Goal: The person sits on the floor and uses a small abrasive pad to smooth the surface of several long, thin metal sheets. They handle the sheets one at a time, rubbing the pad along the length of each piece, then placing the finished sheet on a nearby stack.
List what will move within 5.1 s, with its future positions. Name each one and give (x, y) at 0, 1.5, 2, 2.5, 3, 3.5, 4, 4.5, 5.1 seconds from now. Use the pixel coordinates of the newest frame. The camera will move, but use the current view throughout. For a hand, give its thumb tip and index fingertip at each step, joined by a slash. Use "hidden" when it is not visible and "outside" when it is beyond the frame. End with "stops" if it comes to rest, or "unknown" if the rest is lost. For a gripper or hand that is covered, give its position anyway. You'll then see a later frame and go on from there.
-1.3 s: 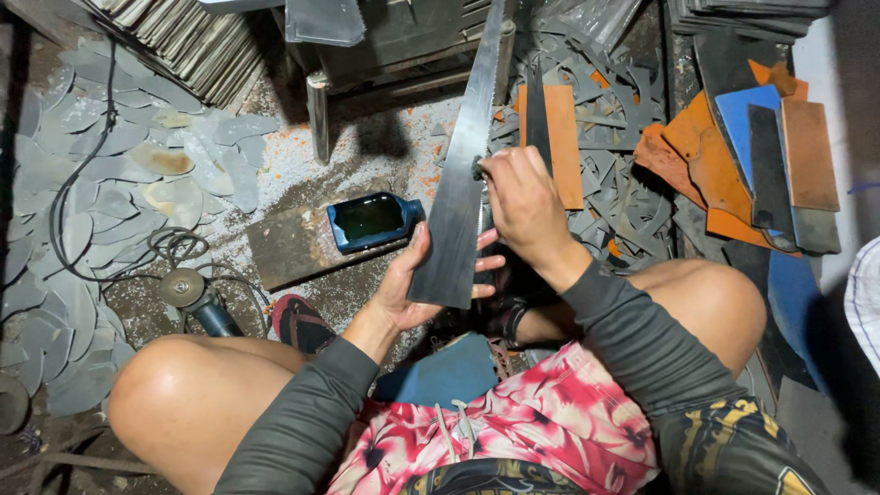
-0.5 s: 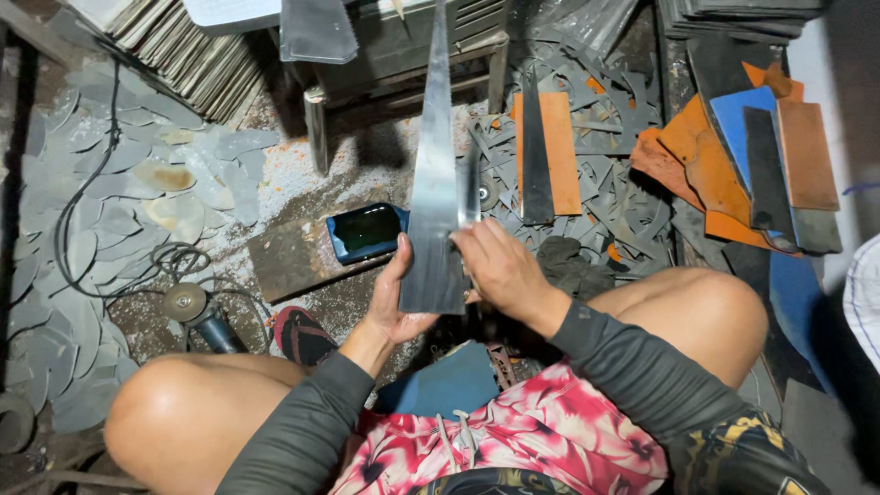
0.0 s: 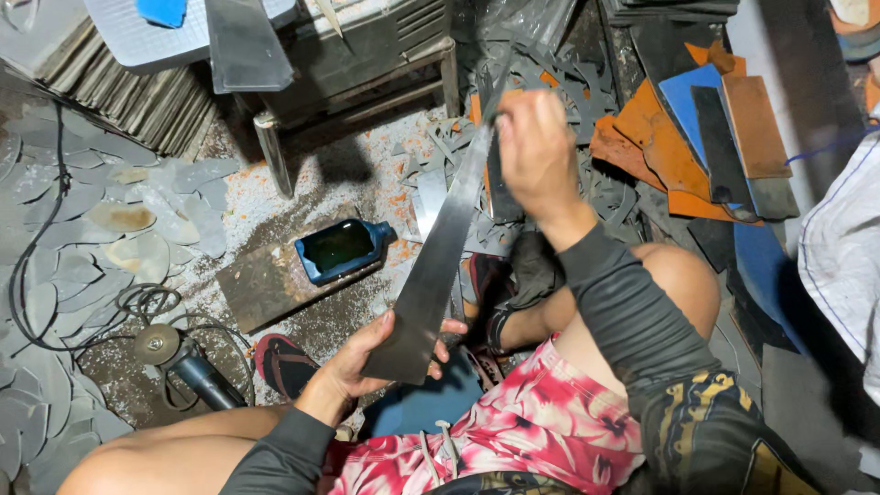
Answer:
small green abrasive pad: (496, 117) (484, 188) (619, 84) (637, 63) (597, 66) (574, 63) (549, 71) (532, 77) (520, 79)
long tapered steel saw blade: (447, 241) (432, 277) (470, 214) (508, 118) (497, 121) (490, 122) (484, 152) stops
long tapered steel saw blade with a yellowish stain: (430, 206) (430, 206) (430, 206) (430, 206) (430, 206) (430, 206) (434, 215) (424, 228) (429, 219)
left hand: (388, 307)/(447, 311) (379, 343)/(414, 306) (445, 278)/(435, 235) (518, 178)/(475, 156) (526, 186)/(482, 164) (527, 193)/(491, 163) (455, 238)/(424, 243) (445, 248)/(414, 245) (435, 231)/(425, 227)
right hand: (509, 119)/(510, 107) (505, 198)/(488, 182) (631, 75)/(629, 60) (645, 60)/(643, 49) (601, 61)/(602, 51) (580, 58)/(578, 52) (555, 66)/(554, 57) (540, 79)/(536, 65) (522, 80)/(524, 59)

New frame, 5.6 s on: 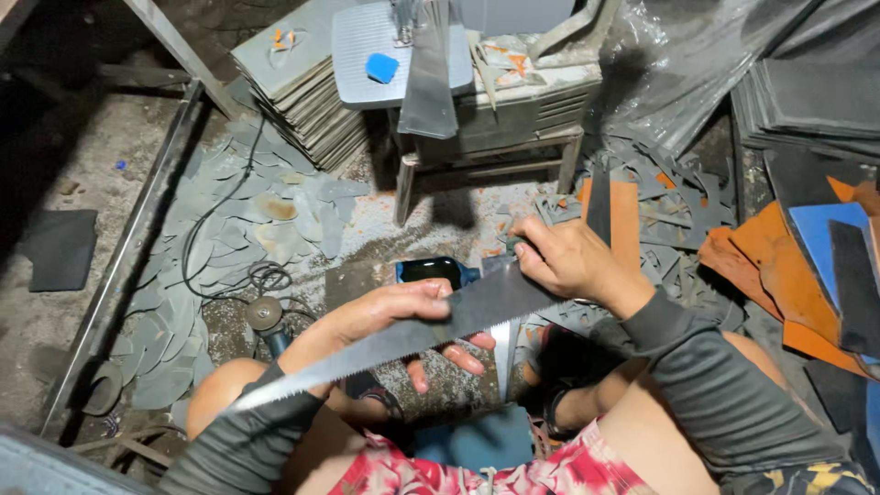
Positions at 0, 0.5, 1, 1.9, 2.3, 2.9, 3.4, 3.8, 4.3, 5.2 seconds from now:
small green abrasive pad: (514, 243) (425, 201) (378, 200) (358, 310) (401, 292) (435, 259) (454, 260) (536, 183) (590, 138) (588, 143)
long tapered steel saw blade with a yellowish stain: (406, 334) (386, 167) (379, 172) (360, 177) (371, 181) (446, 199) (489, 233) (508, 246) (511, 274) (507, 272)
left hand: (434, 284)/(459, 300) (372, 207)/(425, 193) (353, 208)/(397, 200) (333, 211)/(378, 181) (341, 211)/(393, 186) (407, 232)/(461, 222) (444, 261)/(489, 265) (452, 278)/(496, 262) (453, 314)/(493, 293) (457, 304)/(493, 287)
right hand: (518, 246)/(517, 230) (423, 206)/(427, 195) (389, 224)/(369, 202) (380, 326)/(358, 303) (420, 299)/(398, 274) (454, 276)/(440, 250) (478, 275)/(465, 242) (547, 199)/(542, 178) (602, 150)/(605, 137) (592, 157)/(593, 147)

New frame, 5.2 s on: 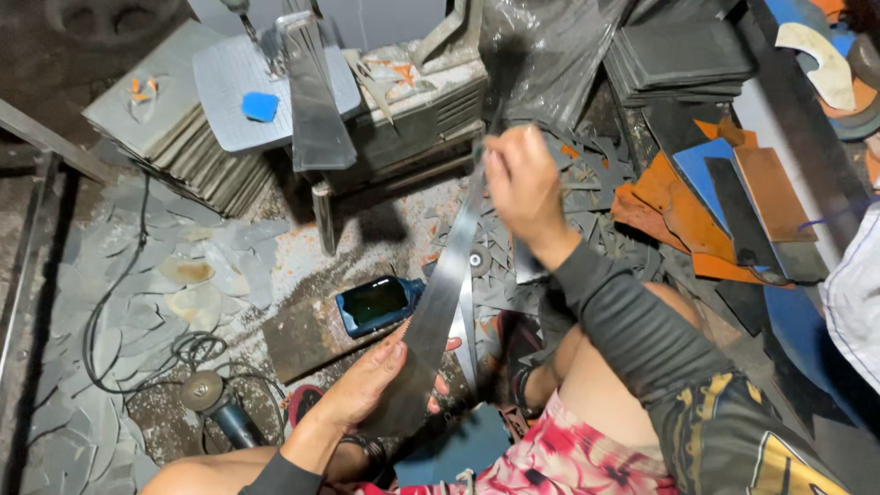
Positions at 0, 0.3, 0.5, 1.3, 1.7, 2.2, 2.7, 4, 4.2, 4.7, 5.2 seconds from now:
small green abrasive pad: (485, 148) (568, 82) (510, 119) (355, 253) (344, 357) (344, 375) (387, 279) (467, 184) (406, 309) (530, 139) (497, 233)
long tapered steel saw blade with a yellowish stain: (443, 289) (447, 299) (357, 243) (368, 230) (328, 247) (321, 239) (382, 241) (416, 286) (421, 288) (451, 317) (464, 316)
left hand: (400, 340)/(433, 307) (407, 353)/(419, 323) (367, 312)/(378, 286) (345, 271)/(393, 259) (317, 278)/(389, 249) (313, 267)/(389, 239) (361, 290)/(415, 279) (413, 341)/(423, 307) (413, 347)/(425, 318) (423, 381)/(440, 349) (442, 371)/(458, 344)
right hand: (492, 161)/(491, 151) (560, 77)/(567, 73) (517, 125)/(521, 116) (373, 277)/(356, 252) (371, 364)/(346, 343) (383, 381)/(350, 355) (415, 296)/(391, 269) (474, 217)/(458, 213) (432, 331)/(409, 303) (538, 136)/(536, 127) (512, 245)/(501, 228)

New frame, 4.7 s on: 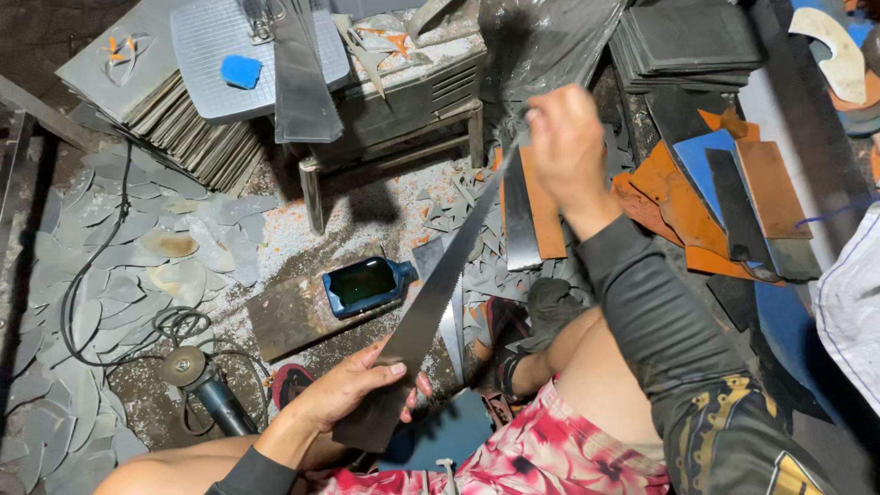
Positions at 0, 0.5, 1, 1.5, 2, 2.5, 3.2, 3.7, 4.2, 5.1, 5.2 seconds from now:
small green abrasive pad: (524, 118) (484, 218) (676, 105) (663, 108) (657, 105) (649, 109) (596, 108) (484, 133) (448, 140) (509, 132) (507, 136)
long tapered steel saw blade with a yellowish stain: (433, 302) (446, 303) (518, 225) (519, 177) (519, 167) (518, 167) (509, 216) stops
long tapered steel saw blade: (301, 77) (301, 77) (301, 77) (301, 77) hidden hidden hidden hidden hidden (314, 88) (315, 89)
left hand: (402, 366)/(421, 334) (422, 357)/(441, 330) (481, 282)/(472, 240) (533, 218)/(498, 212) (540, 210)/(501, 198) (524, 203)/(506, 195) (398, 214)/(400, 210) (355, 115)/(313, 115) (343, 108)/(296, 97) (327, 101)/(283, 87) (327, 99)/(289, 89)
right hand: (532, 116)/(531, 106) (499, 230)/(489, 212) (684, 113)/(691, 115) (668, 111)/(675, 112) (662, 106)/(671, 102) (652, 109)/(662, 106) (601, 113)/(606, 105) (495, 136)/(497, 128) (457, 143)/(461, 130) (513, 136)/(520, 120) (511, 138)/(519, 122)

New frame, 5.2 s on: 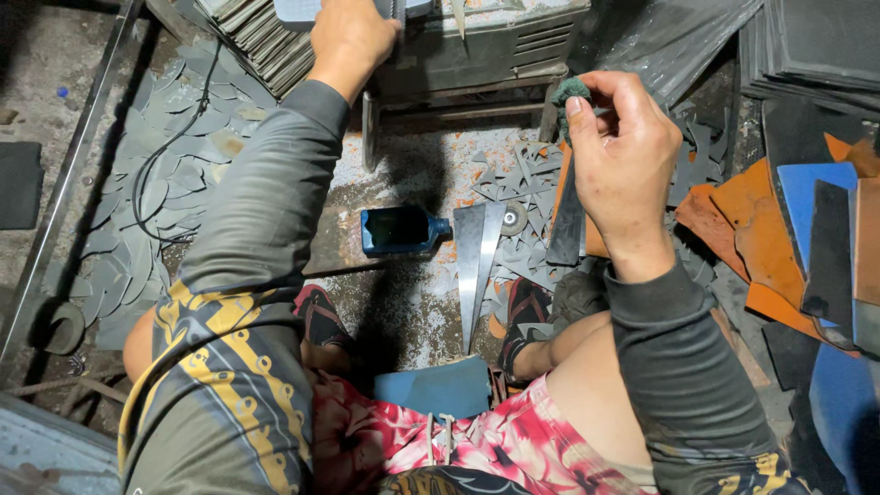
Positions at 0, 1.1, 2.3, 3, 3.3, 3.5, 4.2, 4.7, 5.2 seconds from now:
small green abrasive pad: (569, 95) (551, 98) hidden (400, 182) (405, 184) (398, 180) (328, 237) (346, 268) (364, 251)
long tapered steel saw blade: (389, 11) outside outside (87, 247) (40, 287) outside (143, 266) (325, 231) (350, 228)
left hand: (399, 24)/(364, 6) (402, 53)/(363, 1) (5, 105)/(69, 94) (168, 150)/(207, 143) (152, 145)/(187, 157) (98, 183)/(153, 192) (235, 235)/(266, 212) (342, 242)/(381, 230) (359, 236)/(412, 229)
right hand: (573, 98)/(587, 82) (557, 102)/(569, 86) (392, 222)/(387, 216) (392, 169)/(399, 171) (396, 173)/(405, 169) (389, 168)/(398, 163) (338, 248)/(330, 222) (354, 272)/(349, 257) (368, 261)/(367, 249)

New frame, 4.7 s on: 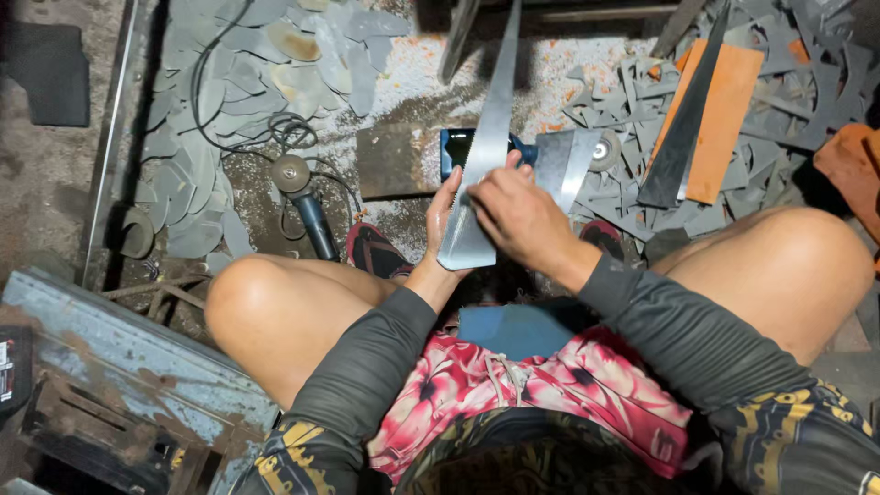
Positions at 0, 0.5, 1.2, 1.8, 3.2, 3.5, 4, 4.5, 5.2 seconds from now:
small green abrasive pad: (470, 201) (502, 184) (493, 231) (493, 263) (538, 211) (683, 97) (629, 160) (834, 66) (527, 252)
long tapered steel saw blade: (485, 158) (517, 159) (496, 150) (517, 148) (561, 176) (577, 207) (570, 191) (568, 210) (493, 156)
left hand: (455, 169)/(501, 157) (484, 163)/(542, 159) (468, 152)/(518, 132) (485, 160)/(537, 144) (508, 213)/(542, 208) (522, 247)/(574, 226) (518, 225)/(568, 206) (508, 213)/(555, 223) (464, 154)/(525, 154)
right hand: (479, 206)/(476, 189) (503, 196)/(506, 181) (496, 259)/(486, 234) (508, 287)/(494, 260) (555, 237)/(548, 203) (695, 117)/(701, 92) (641, 182)/(631, 162) (866, 38)/outside (545, 271)/(533, 248)

